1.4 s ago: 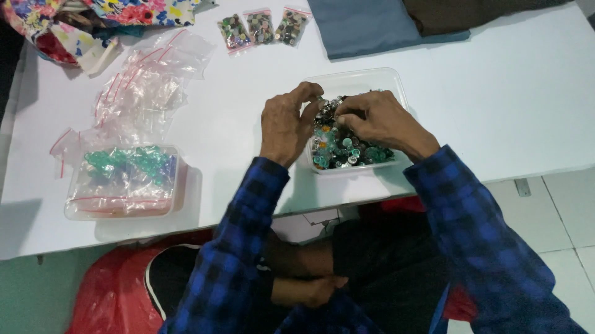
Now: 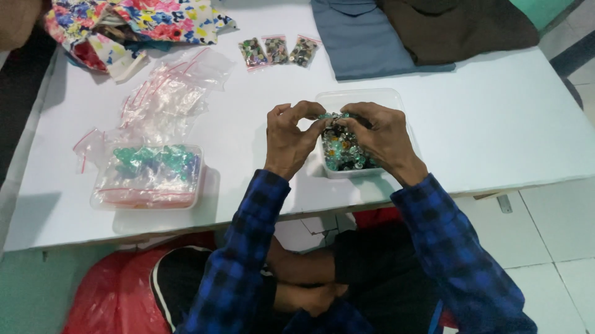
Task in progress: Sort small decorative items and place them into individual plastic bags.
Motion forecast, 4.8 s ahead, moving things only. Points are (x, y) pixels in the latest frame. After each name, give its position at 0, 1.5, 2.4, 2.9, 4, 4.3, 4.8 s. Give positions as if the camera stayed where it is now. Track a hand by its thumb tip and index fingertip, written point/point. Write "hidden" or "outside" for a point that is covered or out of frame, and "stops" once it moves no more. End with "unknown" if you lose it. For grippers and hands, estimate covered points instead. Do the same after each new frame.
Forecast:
bunch of translucent teal buttons: (332, 117) (270, 149) stops
left hand: (330, 119)/(324, 114) (268, 151)/(268, 146) (270, 153)/(262, 141) (269, 154)/(262, 140) (264, 159)/(263, 140) stops
right hand: (343, 119)/(341, 109) (274, 153)/(268, 142) (272, 156)/(268, 141) (271, 157)/(268, 141) (272, 156)/(268, 144) (272, 157)/(267, 144) (275, 157)/(272, 144)

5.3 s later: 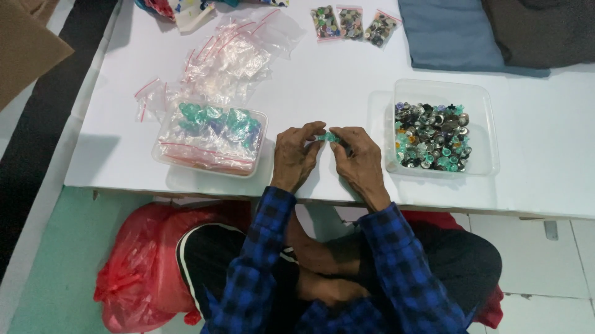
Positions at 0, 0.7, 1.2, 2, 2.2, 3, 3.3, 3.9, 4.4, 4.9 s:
bunch of translucent teal buttons: (328, 137) (328, 138) (329, 137) (333, 138) (337, 147) stops
left hand: (321, 143)/(325, 124) (321, 142)/(324, 124) (326, 143)/(325, 122) (326, 148)/(318, 115) (334, 140)/(329, 116) (391, 134)/(414, 120) (400, 128)/(402, 136) (407, 122)/(415, 120) (408, 110)/(411, 107) (407, 101)/(409, 99)
right hand: (333, 142)/(331, 128) (331, 143)/(330, 130) (333, 142)/(334, 126) (338, 146)/(339, 124) (345, 149)/(345, 129) (422, 134)/(422, 136) (449, 133)/(442, 122) (459, 132)/(451, 123) (437, 130)/(431, 121) (419, 142)/(411, 133)

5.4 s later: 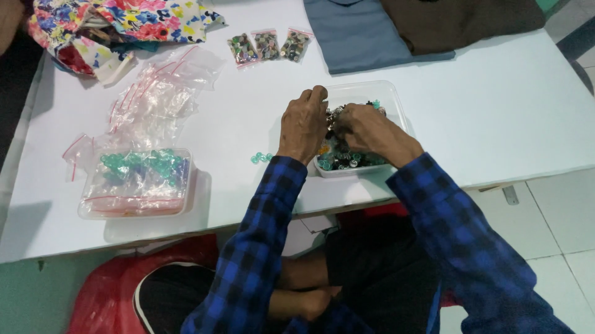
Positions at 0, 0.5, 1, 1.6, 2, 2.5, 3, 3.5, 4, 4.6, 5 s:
bunch of translucent teal buttons: (261, 158) (261, 158) (261, 158) (261, 158) (261, 158) (261, 158) (261, 158) (261, 158) (268, 151) (271, 155) (279, 161)
bunch of translucent teal buttons: hidden hidden hidden (354, 111) (343, 113) (274, 164) (271, 169) (275, 166) (279, 153) (279, 157) (290, 166)
left hand: (323, 103)/(324, 100) (322, 101)/(322, 97) (336, 110)/(341, 119) (348, 115)/(353, 105) (343, 115)/(348, 106) (269, 167)/(267, 161) (269, 174)/(263, 165) (270, 170)/(260, 148) (276, 160)/(269, 143) (278, 164)/(270, 146) (257, 162)/(251, 148)
right hand: (346, 134)/(341, 129) (338, 142)/(331, 133) (371, 127)/(368, 117) (368, 118)/(365, 111) (356, 116)/(352, 108) (281, 166)/(276, 161) (275, 172)/(271, 162) (278, 170)/(276, 143) (283, 155)/(282, 143) (282, 161)/(278, 142) (282, 158)/(283, 145)

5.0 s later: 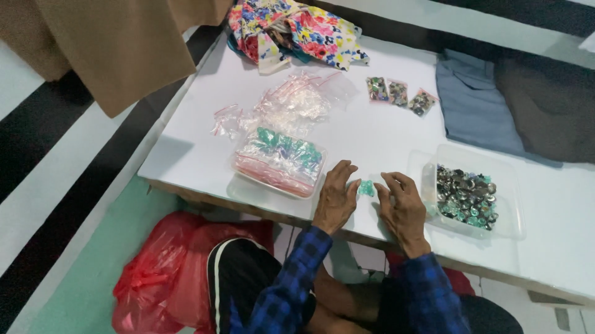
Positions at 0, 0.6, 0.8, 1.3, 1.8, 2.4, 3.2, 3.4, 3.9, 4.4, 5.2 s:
small clear zip bag: hidden hidden hidden (333, 107) (384, 137) (381, 150) (390, 161) (388, 161) (392, 163) (407, 173) (372, 175)
left hand: (358, 180)/(357, 166) (360, 193)/(359, 185) (321, 150)/(327, 136) (314, 139)/(312, 106) (371, 142)/(370, 134) (382, 158)/(387, 154) (391, 165)/(386, 164) (390, 168)/(386, 167) (383, 173)/(379, 176) (390, 193)/(408, 180) (363, 174)/(367, 170)
right hand: (378, 186)/(383, 175) (336, 135)/(335, 129) (332, 130)/(324, 106) (338, 117)/(337, 116) (407, 122)/(404, 118) (384, 171)/(393, 145) (393, 172)/(400, 157) (392, 176)/(396, 167) (402, 185)/(388, 179) (415, 188)/(399, 182) (403, 187)/(402, 170)

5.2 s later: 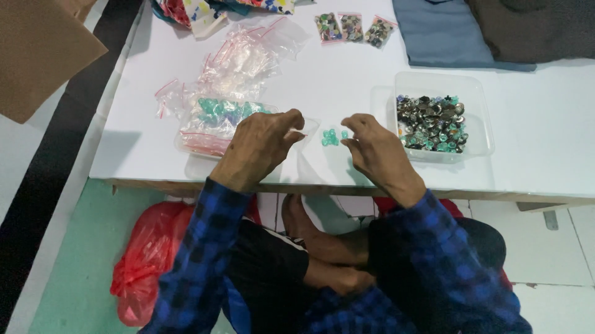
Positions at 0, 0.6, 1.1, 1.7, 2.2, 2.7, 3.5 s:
bunch of translucent teal buttons: (344, 135) (349, 132) (322, 119) (299, 141) (297, 142) (293, 141) hidden
small clear zip bag: (307, 133) (309, 130) (313, 123) (303, 127) (301, 126) (297, 125) (300, 118)
left hand: (296, 134)/(300, 128) (301, 133)/(303, 126) (310, 135)/(308, 120) (298, 128)/(297, 117) (297, 126)/(295, 116) (291, 125)/(289, 115) (299, 129)/(295, 117)
right hand: (346, 138)/(342, 119) (348, 136)/(344, 124) (321, 123)/(312, 108) (340, 143)/(334, 134) (330, 136)/(328, 131) (335, 133)/(330, 123) (304, 116)/(298, 102)

